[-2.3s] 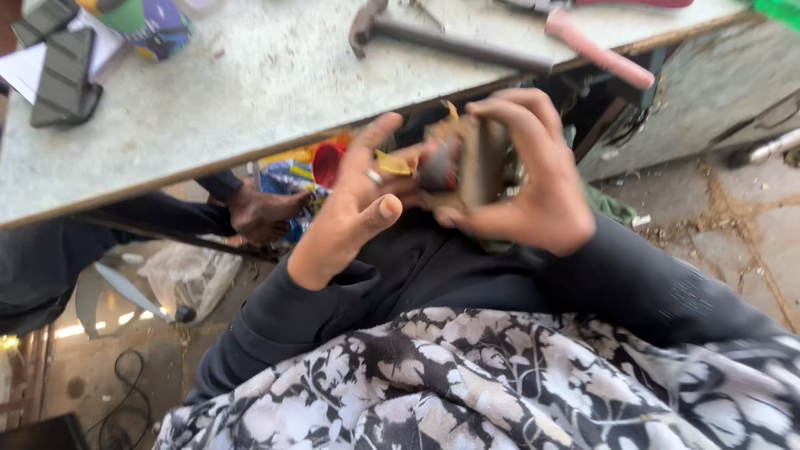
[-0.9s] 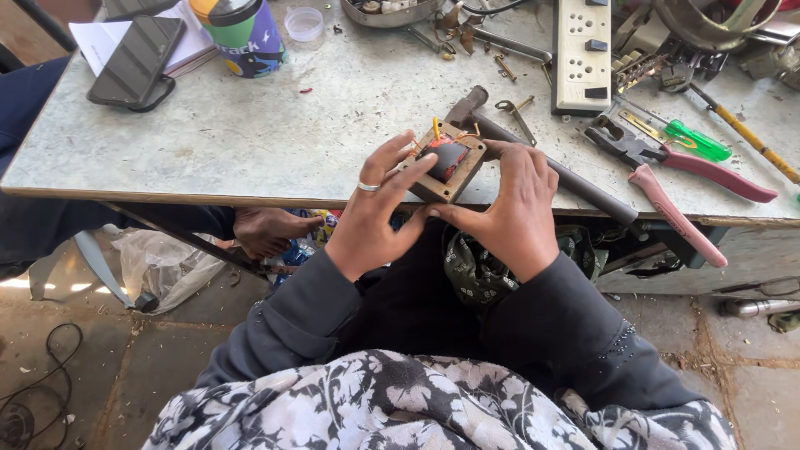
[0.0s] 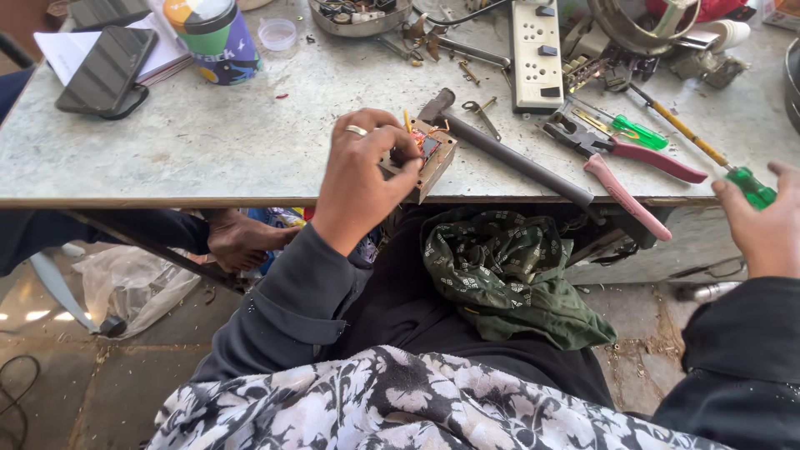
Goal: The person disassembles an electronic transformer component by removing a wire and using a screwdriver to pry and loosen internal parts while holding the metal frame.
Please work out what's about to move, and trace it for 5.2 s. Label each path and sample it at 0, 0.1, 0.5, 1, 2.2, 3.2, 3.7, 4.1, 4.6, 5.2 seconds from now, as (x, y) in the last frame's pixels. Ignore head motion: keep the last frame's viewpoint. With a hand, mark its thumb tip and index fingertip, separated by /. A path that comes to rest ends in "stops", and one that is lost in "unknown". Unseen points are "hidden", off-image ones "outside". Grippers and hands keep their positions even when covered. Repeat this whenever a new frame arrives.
small transformer with copper coil: (425, 159) (426, 158) (415, 158) (424, 154) (409, 159) (403, 159) (401, 159) (395, 160) (399, 164) (393, 164)
long yellow-shaft screwdriver with green handle: (702, 146) (698, 143) (703, 144) hidden (584, 215) (557, 239) (542, 259) (492, 251) (545, 266) (536, 269)
left hand: (417, 164)/(411, 153) (421, 166)/(415, 159) (359, 167)/(358, 143) (426, 149)/(421, 131) (392, 176)/(390, 163) (418, 195)/(389, 122) (414, 190)/(389, 123) (411, 184)/(385, 125) (408, 194)/(390, 129) (400, 193)/(381, 131)
right hand: (715, 174)/(771, 159) (708, 177)/(763, 163) (715, 179)/(731, 172) unknown

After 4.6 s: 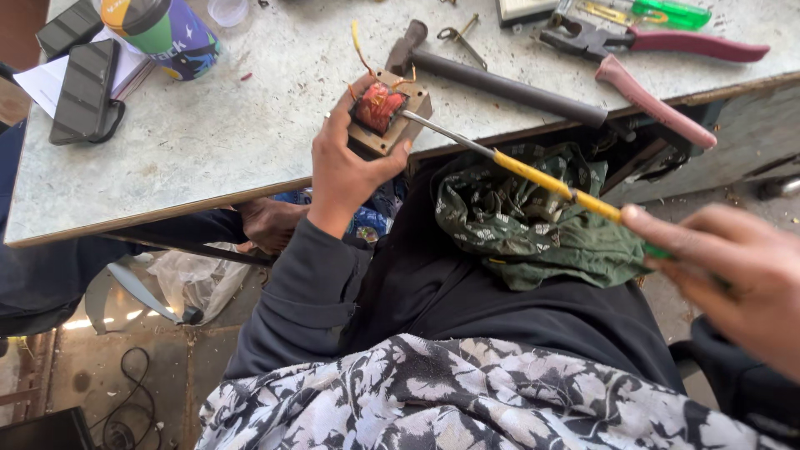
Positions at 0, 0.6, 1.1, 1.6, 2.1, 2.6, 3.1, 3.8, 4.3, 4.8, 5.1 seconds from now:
long yellow-shaft screwdriver with green handle: (565, 191) (553, 201) (540, 208) (559, 219) (589, 189) (543, 213) (533, 199) (567, 184) (524, 199) (518, 164) (522, 178)
left hand: (405, 144)/(367, 77) (396, 145)/(357, 82) (385, 144)/(358, 85) (386, 152)/(360, 91) (402, 161)/(367, 92) (397, 146)/(359, 86) (390, 143)/(363, 87) (404, 151)/(364, 88) (400, 133)/(356, 78) (399, 143)/(365, 84) (411, 149)/(351, 67)
right hand: (654, 266)/(623, 212) (632, 281)/(608, 226) (595, 281)/(582, 231) (648, 251)/(656, 288) (643, 182)/(661, 165) (615, 290)/(599, 240) (600, 284)/(589, 228) (644, 226)/(683, 228) (604, 290)/(579, 231) (564, 264)/(560, 204) (577, 268)/(580, 209)

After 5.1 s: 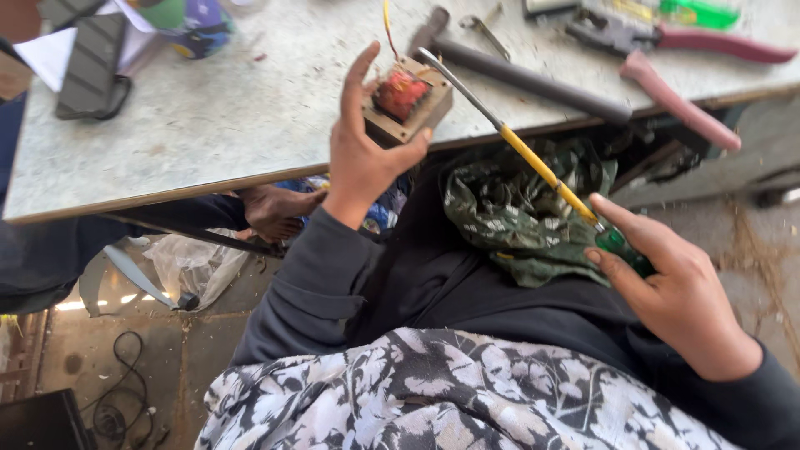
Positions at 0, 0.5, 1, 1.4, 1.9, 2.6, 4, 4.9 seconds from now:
small transformer with copper coil: (406, 100) (402, 96) (409, 98) (417, 100) (422, 104) (417, 103) (419, 93) (421, 88)
long yellow-shaft screwdriver with green handle: (540, 167) (555, 154) (579, 164) (593, 206) (583, 203) (555, 201) (553, 177) (505, 201)
left hand: (427, 134)/(370, 47) (419, 155)/(391, 49) (432, 150)/(394, 63) (393, 70)/(425, 32) (399, 57)/(441, 51) (378, 50)/(435, 51) (391, 41)/(431, 45) (395, 54)/(419, 46)
right hand: (593, 260)/(599, 200) (602, 240)/(611, 186) (635, 252)/(638, 197) (666, 276)/(655, 224) (640, 272)/(639, 228) (612, 279)/(606, 237) (612, 271)/(609, 219) (550, 246)/(516, 276)

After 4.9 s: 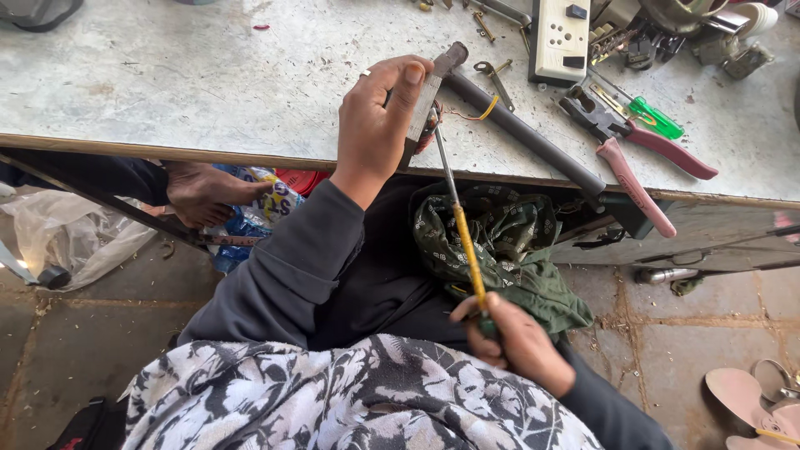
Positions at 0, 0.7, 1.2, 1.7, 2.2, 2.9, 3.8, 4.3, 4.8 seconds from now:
small transformer with copper coil: (422, 115) (398, 97) (397, 116) (407, 110) (415, 98) (406, 98) (393, 105) (397, 103) (401, 107)
long yellow-shaft screwdriver with green handle: (465, 238) (452, 194) (458, 229) (448, 246) (510, 224) (503, 215) (551, 210) (541, 204) (542, 218)
left hand: (413, 78)/(425, 75) (413, 157)/(400, 52) (398, 164)/(409, 70) (407, 160)/(415, 70) (440, 137)/(436, 126) (408, 149)/(412, 139) (417, 147)/(398, 71) (421, 147)/(404, 71) (416, 155)/(409, 73)
right hand: (498, 287)/(461, 309) (460, 262)/(474, 229) (476, 292)/(456, 267) (448, 312)/(452, 295) (511, 308)/(523, 279) (548, 287)/(549, 243) (633, 281)/(609, 232) (613, 275)/(594, 228) (657, 255)/(612, 222)

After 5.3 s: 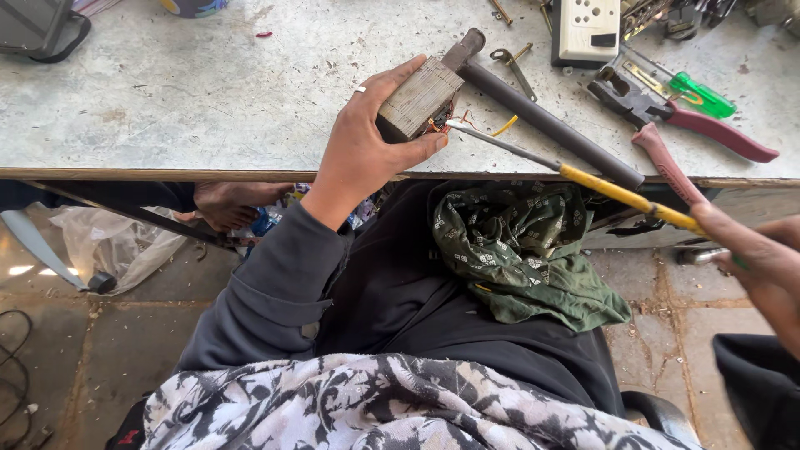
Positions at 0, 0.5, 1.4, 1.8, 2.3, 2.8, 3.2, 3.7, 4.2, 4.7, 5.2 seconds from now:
small transformer with copper coil: (420, 100) (418, 98) (401, 101) (394, 106) (391, 100) (389, 104) (389, 105) (391, 105) (388, 103) (392, 108) (398, 108)
long yellow-shaft screwdriver with green handle: (612, 190) (593, 194) (535, 213) (541, 207) (532, 202) (559, 189) (524, 203) (549, 193) (529, 190) (576, 208) (558, 211)
left hand: (444, 145)/(420, 61) (450, 152)/(400, 26) (445, 150)/(387, 55) (435, 157)/(380, 66) (429, 150)/(382, 59) (416, 158)/(383, 61) (418, 156)/(384, 62) (419, 158)/(388, 62) (416, 154)/(388, 62) (412, 167)/(390, 54) (376, 148)/(389, 50)
right hand: (714, 244)/(718, 229) (688, 280)/(672, 220) (607, 325)/(600, 253) (654, 322)/(604, 241) (598, 287)/(583, 221) (696, 260)/(620, 202) (582, 281)/(574, 208) (635, 279)/(607, 213) (599, 260)/(579, 199) (634, 286)/(642, 223) (579, 299)/(586, 256)

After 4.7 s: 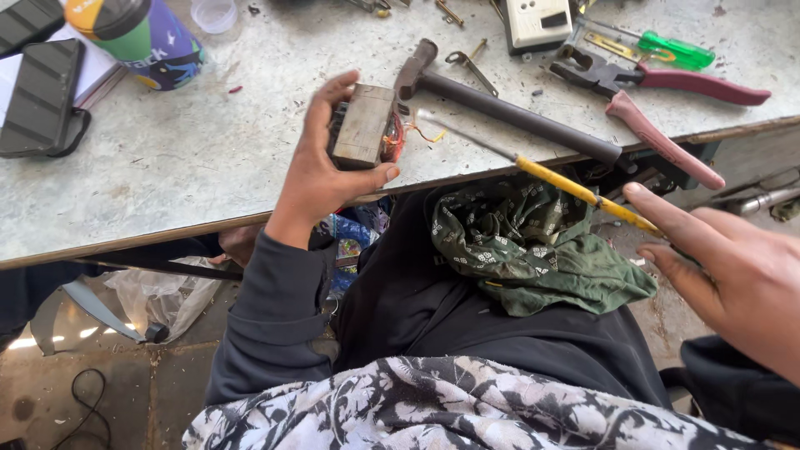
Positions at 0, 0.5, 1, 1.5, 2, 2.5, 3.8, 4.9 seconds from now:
small transformer with copper coil: (365, 127) (371, 127) (368, 124) (376, 120) (389, 126) (391, 128) (403, 126) (399, 126)
long yellow-shaft screwdriver with green handle: (569, 186) (554, 192) (509, 203) (511, 208) (523, 221) (520, 219) (565, 193) (529, 227)
left hand: (396, 179)/(353, 77) (357, 169)/(352, 73) (368, 164)/(349, 63) (365, 134)/(349, 66) (395, 123)/(362, 92) (386, 115)/(389, 79) (396, 105)/(408, 70) (385, 102)/(402, 66)
right hand: (643, 254)/(639, 189) (593, 276)/(592, 232) (554, 281)/(555, 238) (559, 283)/(559, 232) (576, 296)/(574, 241) (575, 295)/(570, 242) (652, 274)/(623, 207) (586, 286)/(573, 242)

